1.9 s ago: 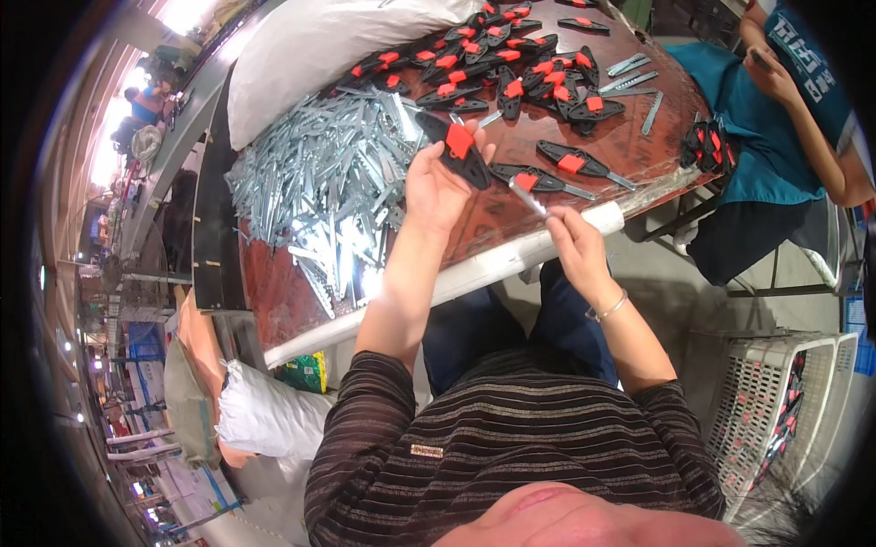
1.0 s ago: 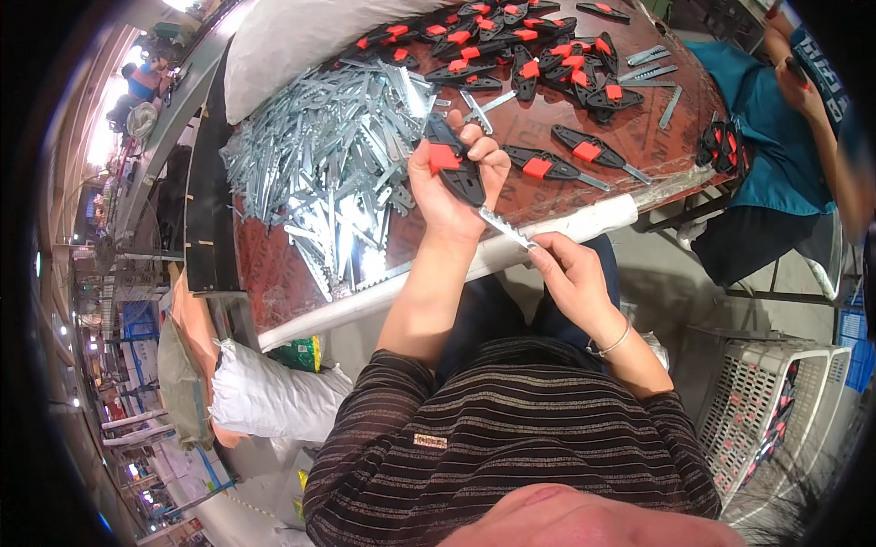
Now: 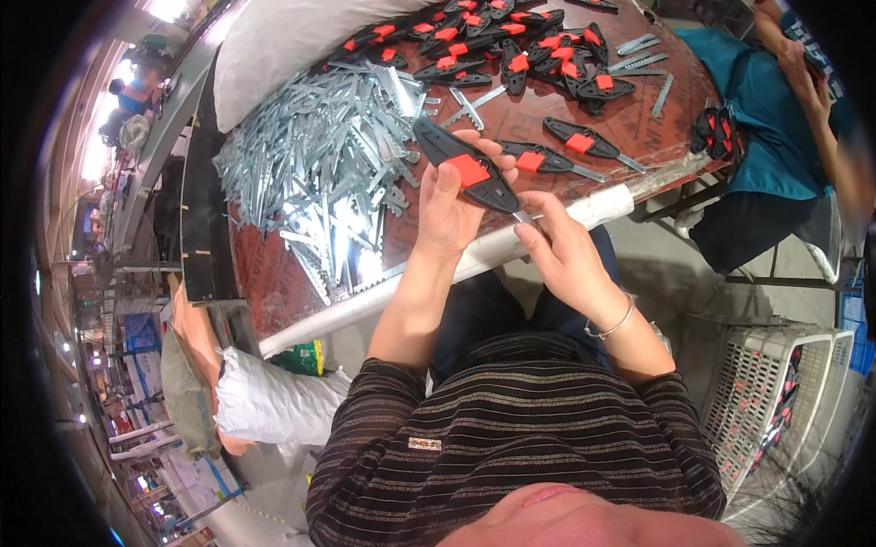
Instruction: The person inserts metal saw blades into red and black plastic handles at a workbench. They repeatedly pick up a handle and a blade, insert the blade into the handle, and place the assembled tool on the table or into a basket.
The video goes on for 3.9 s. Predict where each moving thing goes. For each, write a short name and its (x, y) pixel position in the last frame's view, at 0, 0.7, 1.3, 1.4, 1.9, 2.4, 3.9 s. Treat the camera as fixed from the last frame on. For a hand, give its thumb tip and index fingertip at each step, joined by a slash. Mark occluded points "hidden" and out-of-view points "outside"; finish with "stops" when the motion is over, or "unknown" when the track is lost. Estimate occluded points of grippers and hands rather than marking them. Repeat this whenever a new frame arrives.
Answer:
black and red plastic handle: (467, 165) (496, 155) (526, 158) (528, 157) (537, 159) stops
metal saw blade: (524, 219) hidden hidden hidden hidden hidden (587, 178)
black and red plastic handle: hidden hidden hidden hidden hidden (571, 73) (503, 147)
metal saw blade: hidden hidden hidden hidden (602, 142) (611, 148) (562, 206)
left hand: (440, 166)/(472, 134) (450, 157)/(483, 131) (346, 189)/(343, 177) (337, 180)/(338, 168) (553, 207)/(571, 191) (608, 105)/(596, 71) (465, 125)/(517, 101)
right hand: (522, 230)/(523, 200) (526, 198)/(538, 166) (547, 178)/(547, 151) (543, 188)/(543, 162) (588, 173)/(566, 178) (599, 180)/(579, 185) (564, 217)/(553, 215)

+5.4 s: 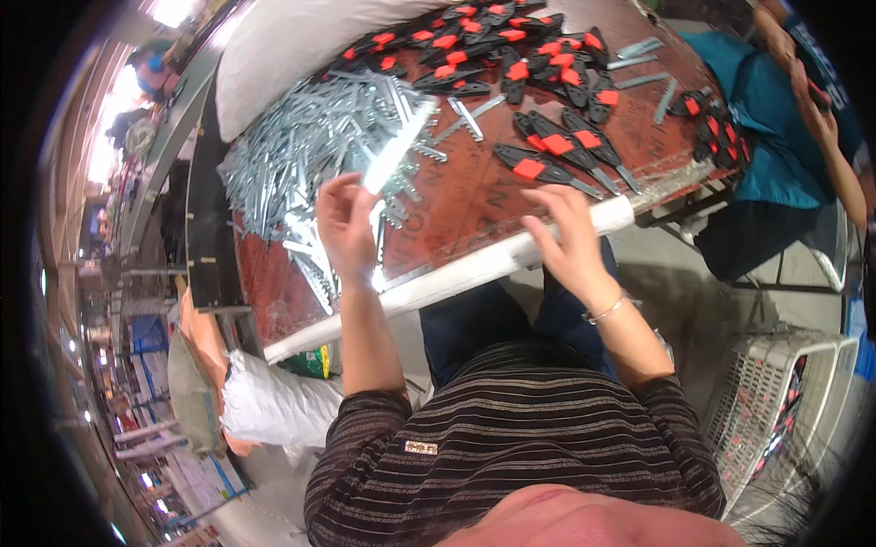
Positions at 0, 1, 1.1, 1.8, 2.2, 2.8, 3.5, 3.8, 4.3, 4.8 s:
black and red plastic handle: hidden (574, 97) (576, 98) (508, 114) (508, 142) (514, 186) (556, 156) stops
metal saw blade: (398, 145) (603, 168) (603, 167) (553, 177) (556, 206) hidden hidden hidden hidden hidden
metal saw blade: hidden hidden hidden hidden hidden hidden hidden hidden (619, 173) (600, 186)
left hand: (369, 189)/(364, 175) (576, 82)/(572, 83) (574, 78)/(575, 83) (521, 121)/(522, 118) (504, 153)/(519, 131) (494, 197)/(522, 151) (388, 187)/(375, 167) (393, 174)/(386, 164) (563, 241)/(582, 223) (609, 120)/(588, 90)
right hand: (532, 222)/(531, 195) (593, 198)/(581, 212) (593, 198)/(580, 212) (568, 214)/(554, 229) (566, 220)/(549, 243) (534, 242)/(529, 243) (575, 177)/(589, 150) (560, 193)/(568, 168) (595, 196)/(565, 205) (582, 200)/(562, 203)

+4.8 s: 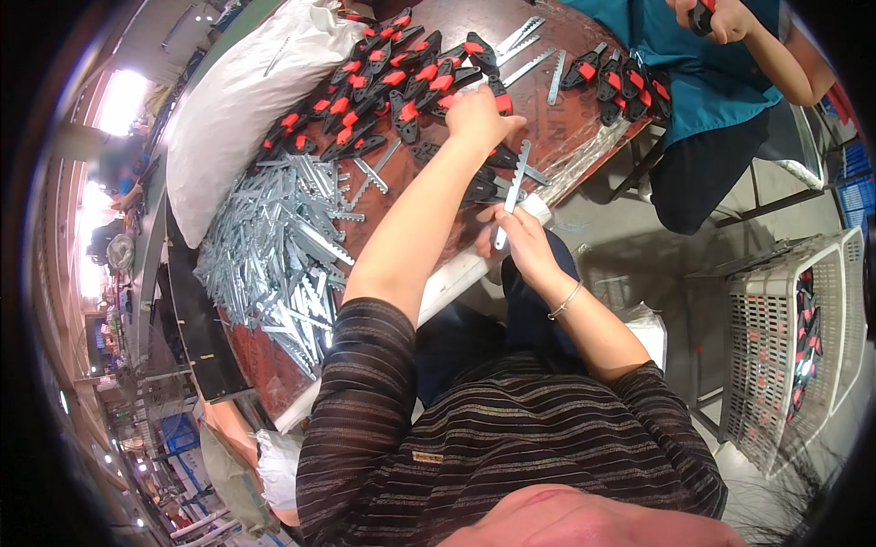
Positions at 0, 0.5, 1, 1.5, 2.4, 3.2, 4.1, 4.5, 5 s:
black and red plastic handle: (455, 188) (455, 188) (455, 188) (455, 188) (455, 188) (455, 188) (458, 157) hidden hidden
black and red plastic handle: (500, 103) (423, 123) (371, 189) (373, 205) (365, 231) (413, 219) (445, 186) hidden hidden
metal saw blade: (513, 191) (475, 191) (457, 228) (459, 239) (442, 251) hidden hidden hidden hidden
black and red handle with blade: (482, 150) (482, 150) (482, 150) (482, 150) (482, 150) (482, 150) (466, 136) hidden hidden
left hand: (513, 119)/(484, 98) (413, 124)/(440, 109) (358, 207)/(382, 164) (373, 227)/(386, 179) (351, 241)/(373, 197) (393, 222)/(414, 201) (420, 195)/(428, 186) (432, 166)/(432, 153) (425, 158)/(425, 151)
right hand: (499, 211)/(482, 220) (496, 220)/(488, 222) (491, 249)/(498, 238) (480, 262)/(488, 253) (447, 267)/(458, 255) (451, 248)/(450, 207) (469, 205)/(469, 133) (458, 180)/(462, 124) (463, 180)/(462, 126)

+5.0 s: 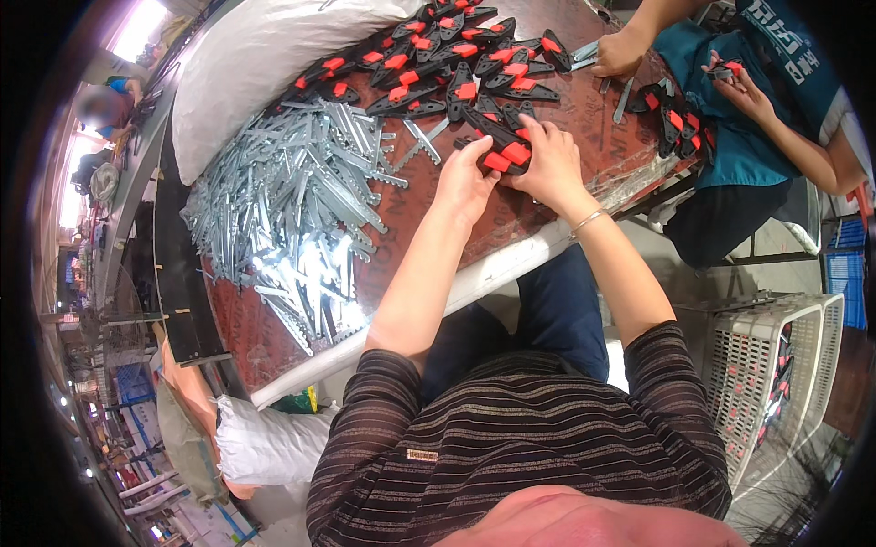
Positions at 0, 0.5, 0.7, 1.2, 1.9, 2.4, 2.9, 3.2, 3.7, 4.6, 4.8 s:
bunch of assembled black and red tools: (500, 142) (519, 125) (511, 126) (505, 113) (518, 122) (705, 256) (776, 409) hidden hidden hidden hidden
left hand: (486, 140)/(483, 132) (495, 128)/(487, 107) (491, 121)/(482, 106) (512, 123)/(510, 109) (525, 164)/(506, 130) (659, 317)/(678, 270) (587, 230)/(597, 198) (522, 203)/(523, 175) (401, 265)/(401, 252) (401, 102)/(389, 77) (412, 106)/(394, 87)
right hand: (513, 171)/(528, 118) (531, 158)/(543, 119) (528, 157)/(539, 116) (522, 152)/(533, 107) (510, 161)/(537, 109) (687, 284)/(696, 259) (779, 405)/(776, 405) (686, 293)/(688, 286) (420, 196)/(421, 181) (519, 179)/(521, 174) (514, 196)/(514, 193)

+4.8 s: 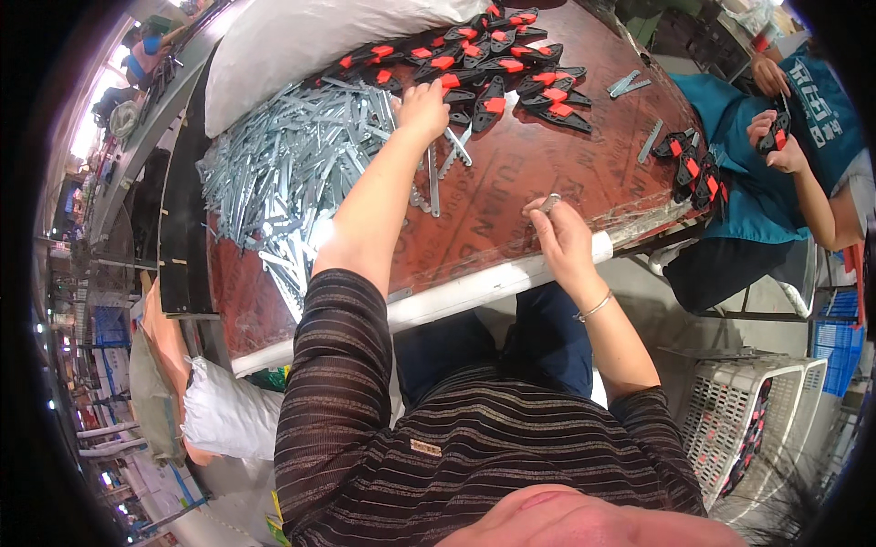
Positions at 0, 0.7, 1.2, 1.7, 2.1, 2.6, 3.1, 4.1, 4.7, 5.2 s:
black and red plastic handle: (449, 85) (448, 177) (448, 198) (459, 190) (474, 198) (469, 207) (570, 180) (603, 157) stops
metal saw blade: (546, 204) (498, 233) (498, 262) (494, 252) (519, 259) (528, 252) (600, 218) (633, 203) stops
metal saw blade: hidden hidden hidden hidden hidden hidden hidden (435, 163) (447, 184) (459, 207)
left hand: (447, 109)/(433, 86) (439, 168)/(452, 168) (453, 188)/(452, 184) (441, 186)/(458, 178) (432, 204)/(473, 166) (447, 216)/(466, 176) (416, 228)/(443, 204) (385, 532)/(265, 532) (490, 106)/(471, 78) (489, 98)/(509, 94)
right hand: (534, 213)/(534, 210) (516, 264)/(515, 255) (513, 285)/(508, 282) (495, 264)/(482, 268) (524, 267)/(504, 275) (514, 264)/(519, 254) (587, 209)/(596, 191) (440, 195)/(447, 180) (473, 207)/(472, 199) (480, 217)/(483, 208)

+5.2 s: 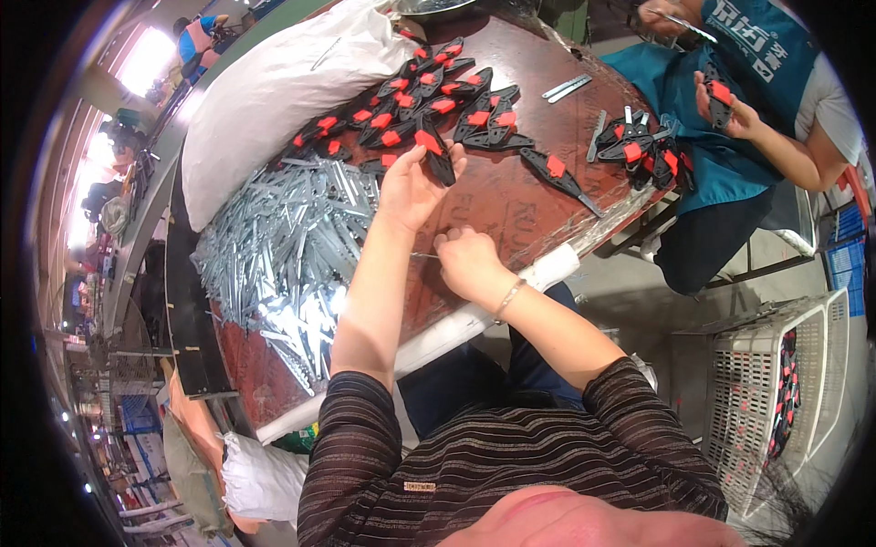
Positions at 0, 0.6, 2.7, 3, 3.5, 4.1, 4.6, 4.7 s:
black and red plastic handle: (434, 149) (425, 190) (490, 210) (510, 186) (515, 173) stops
metal saw blade: (426, 256) (488, 253) hidden hidden (560, 206) stops
black and red plastic handle: (381, 164) (381, 164) (381, 164) (381, 164) (381, 164) (389, 171) (386, 177) (404, 207)
metal saw blade: hidden hidden (403, 195) (403, 195) (403, 206) (494, 262) (503, 226) (497, 228)
left hand: (422, 147)/(441, 137) (384, 182)/(421, 157) (408, 218)/(422, 198) (360, 238)/(357, 228) (392, 227)/(381, 214) (394, 187)/(400, 155) (372, 159)/(392, 151) (382, 173)/(420, 173)
right hand: (448, 259)/(448, 250) (526, 274)/(513, 281) (520, 243)/(515, 254) (528, 207)/(533, 190) (441, 215)/(453, 211) (495, 249)/(501, 239) (513, 257)/(508, 267) (517, 256)/(511, 264)

